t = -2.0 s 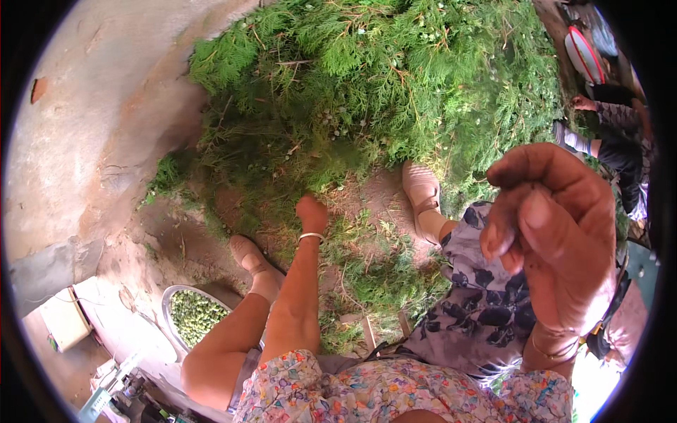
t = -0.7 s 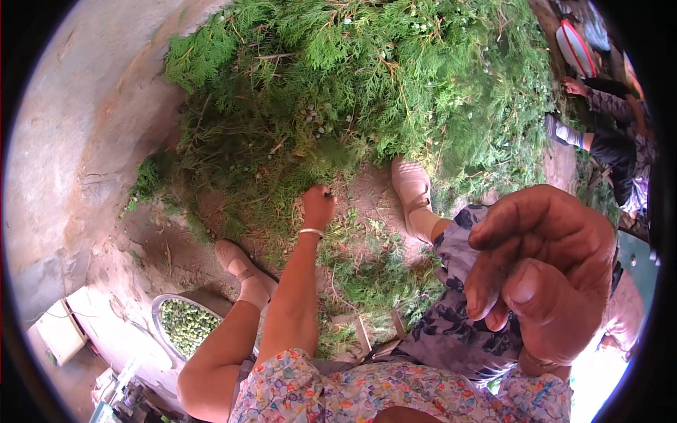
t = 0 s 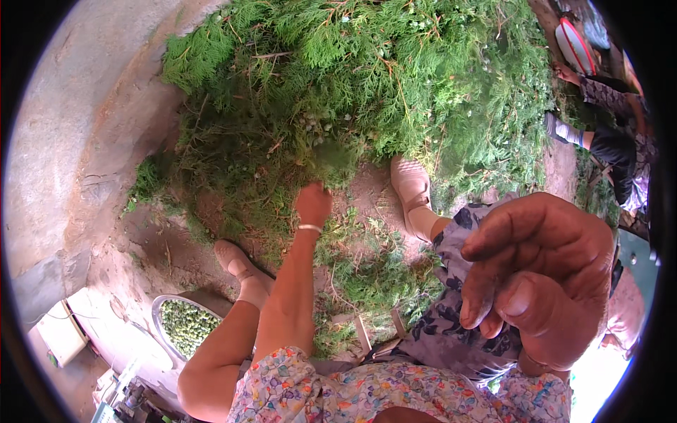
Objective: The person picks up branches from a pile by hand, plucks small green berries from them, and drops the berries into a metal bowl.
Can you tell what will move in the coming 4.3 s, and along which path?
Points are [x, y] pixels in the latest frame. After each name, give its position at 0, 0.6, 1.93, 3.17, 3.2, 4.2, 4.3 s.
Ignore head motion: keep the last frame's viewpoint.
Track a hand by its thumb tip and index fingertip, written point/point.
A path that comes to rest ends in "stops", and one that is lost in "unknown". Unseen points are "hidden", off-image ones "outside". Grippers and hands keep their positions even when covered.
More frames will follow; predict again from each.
green cypress sprig: hidden [312, 146] [283, 129] [192, 257] [193, 259] [205, 265] [208, 265]
left hand: [327, 192]/[320, 191] [303, 186]/[296, 179] [327, 206]/[328, 190] [194, 287]/[179, 273] [192, 285]/[177, 272] [168, 291]/[176, 270] [180, 286]/[181, 272]
right hand: [506, 293]/[471, 235] [509, 294]/[474, 234] [396, 175]/[379, 156] [265, 266]/[275, 280] [264, 268]/[277, 282] [298, 265]/[303, 269] [299, 266]/[302, 268]

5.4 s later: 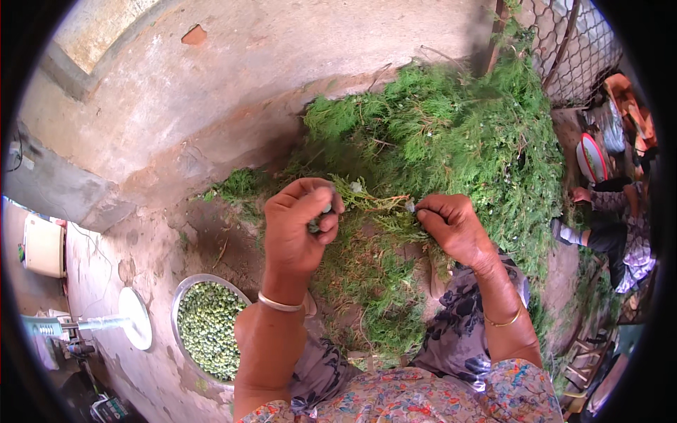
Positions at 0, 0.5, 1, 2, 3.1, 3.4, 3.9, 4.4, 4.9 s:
green cypress sprig: [381, 207] [375, 215] [377, 210] [382, 208] [395, 190] [394, 194] [412, 200] [443, 180] [355, 221]
handful of small green berries: [318, 219] [298, 213] [359, 223] [367, 227] [369, 231] [375, 231] [341, 229] [363, 224] [362, 236]
left hand: [319, 187]/[331, 185] [296, 180]/[303, 182] [377, 220]/[370, 207] [390, 226]/[386, 223] [385, 225]/[380, 218] [395, 232]/[388, 222] [347, 204]/[352, 201] [337, 196]/[366, 200] [333, 200]/[365, 202]
right hand: [422, 214]/[420, 219] [413, 223]/[411, 229] [409, 219]/[403, 225] [409, 219]/[407, 224] [405, 219]/[403, 197] [403, 222]/[401, 201] [416, 204]/[403, 200] [444, 177]/[434, 182] [381, 235]/[379, 220]

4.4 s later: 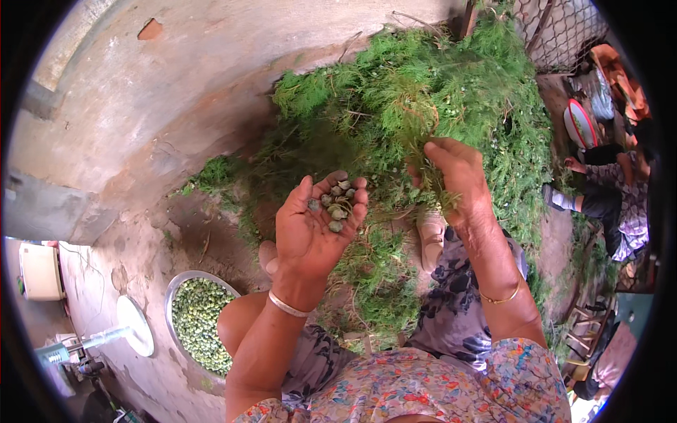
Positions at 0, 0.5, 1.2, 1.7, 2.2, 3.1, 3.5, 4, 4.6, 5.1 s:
green cypress sprig: [423, 148] [328, 201] [363, 162] [398, 147] [512, 119] hidden hidden hidden hidden hidden
green cypress sprig: hidden hidden hidden hidden hidden hidden [424, 207] [418, 217] [518, 254] [547, 269]
handful of small green berries: [336, 204] [338, 218] [270, 212] [164, 327] hidden hidden hidden hidden hidden hidden
left hand: [305, 177]/[338, 177] [302, 181]/[338, 179] [249, 188]/[271, 192] [156, 316]/[155, 309] [156, 334]/[160, 330] [365, 267]/[365, 258] [370, 260]/[373, 252] [363, 250]/[364, 248] [398, 255]/[404, 244] [408, 265]/[415, 257]
right hand: [424, 144]/[413, 151] [358, 215]/[354, 198] [375, 190]/[373, 194] [410, 169]/[409, 169] [518, 152]/[519, 150] [469, 213]/[473, 193] [448, 239]/[455, 214] [448, 222]/[448, 206] [424, 240]/[418, 222] [423, 244]/[417, 234]

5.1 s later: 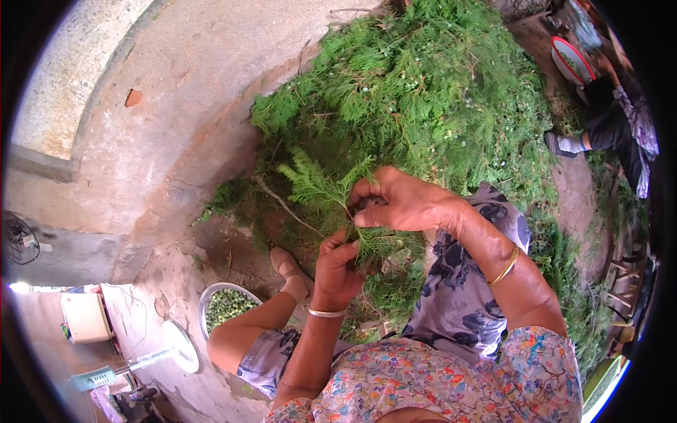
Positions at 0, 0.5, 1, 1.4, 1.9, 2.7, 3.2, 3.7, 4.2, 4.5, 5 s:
green cypress sprig: [336, 203] [350, 218] [344, 208] [333, 221] [378, 259] hidden hidden hidden hidden hidden hidden
handful of small green berries: hidden hidden hidden [381, 173] [407, 165] [386, 175] [403, 182] [384, 194] hidden hidden hidden
left hand: [360, 240]/[367, 232] [348, 238]/[357, 228] [352, 238]/[359, 233] [343, 248]/[349, 241] [405, 290]/[405, 270] [361, 229]/[357, 229] [378, 180]/[374, 162] [324, 213]/[319, 199] [348, 242]/[345, 233] [346, 231]/[340, 224] [343, 219]/[345, 226]
right hand: [361, 217]/[359, 209] [383, 171]/[377, 167] [365, 230]/[359, 218] [384, 177]/[379, 177] [395, 138]/[396, 152] [373, 155]/[397, 181] [413, 139]/[401, 171] [382, 171]/[386, 191] [380, 180]/[385, 194] [388, 181]/[394, 193] [389, 188]/[393, 196]

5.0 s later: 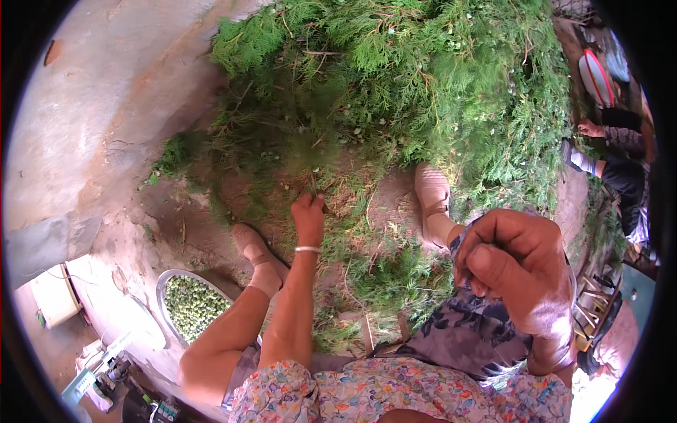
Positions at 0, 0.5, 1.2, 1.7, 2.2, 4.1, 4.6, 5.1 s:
green cypress sprig: hidden hidden hidden hidden hidden [304, 117] [309, 168] [270, 173]
left hand: [321, 196]/[323, 204] [331, 267]/[328, 272] [352, 233]/[348, 223] [365, 214]/[364, 220] [459, 238]/[474, 195] [318, 142]/[311, 140] [319, 200]/[316, 206] [304, 226]/[311, 240]
right hand: [470, 254]/[469, 262] [482, 240]/[472, 254] [485, 247]/[474, 264] [491, 230]/[479, 252] [508, 182]/[477, 234] [495, 229]/[484, 259] [498, 242]/[488, 259] [425, 226]/[409, 238]

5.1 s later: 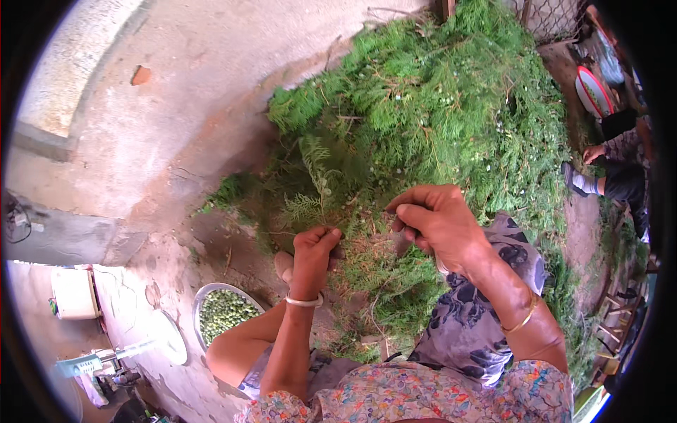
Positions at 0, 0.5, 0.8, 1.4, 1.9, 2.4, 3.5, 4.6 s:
green cypress sprig: [316, 194] [342, 232] [339, 240] [353, 253] [325, 229] [333, 245] [347, 258] hidden
handful of small green berries: hidden [380, 230] [379, 230] [375, 229] [393, 227] [413, 224] hidden [388, 274]
left hand: [337, 231]/[341, 242] [375, 285]/[379, 291] [374, 289]/[379, 294] [351, 294]/[356, 304] [316, 278]/[317, 283] [322, 286]/[328, 287] [350, 297]/[352, 293] [357, 246]/[384, 242]
right hand: [400, 205]/[394, 215] [361, 212]/[362, 221] [364, 227]/[371, 225] [375, 237]/[372, 224] [401, 207]/[396, 206] [389, 201]/[390, 210] [395, 222]/[391, 219] [364, 248]/[372, 261]

